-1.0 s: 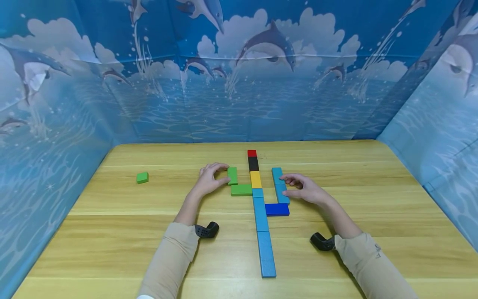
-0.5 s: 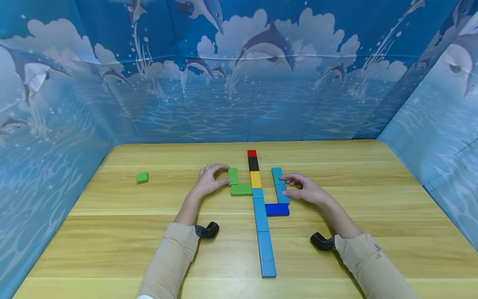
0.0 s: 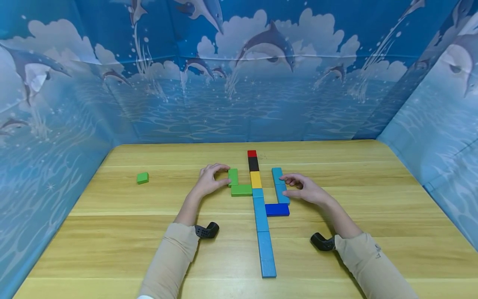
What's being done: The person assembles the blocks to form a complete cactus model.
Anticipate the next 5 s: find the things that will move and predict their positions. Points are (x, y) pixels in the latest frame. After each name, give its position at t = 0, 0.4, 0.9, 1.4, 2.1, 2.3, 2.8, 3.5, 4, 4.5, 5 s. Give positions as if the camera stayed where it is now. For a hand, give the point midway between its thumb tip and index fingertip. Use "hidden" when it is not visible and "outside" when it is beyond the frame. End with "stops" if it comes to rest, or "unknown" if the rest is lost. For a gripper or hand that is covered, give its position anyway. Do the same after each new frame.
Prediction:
small green square block: (143, 178) (143, 178) (143, 178) (143, 178) (143, 178) (144, 178) (170, 167) (211, 159) (227, 161) (232, 163) (232, 163)
left hand: (238, 174) (235, 170) (195, 163) (154, 172) (147, 179) (147, 179) (174, 168) (215, 159) (232, 161) stops

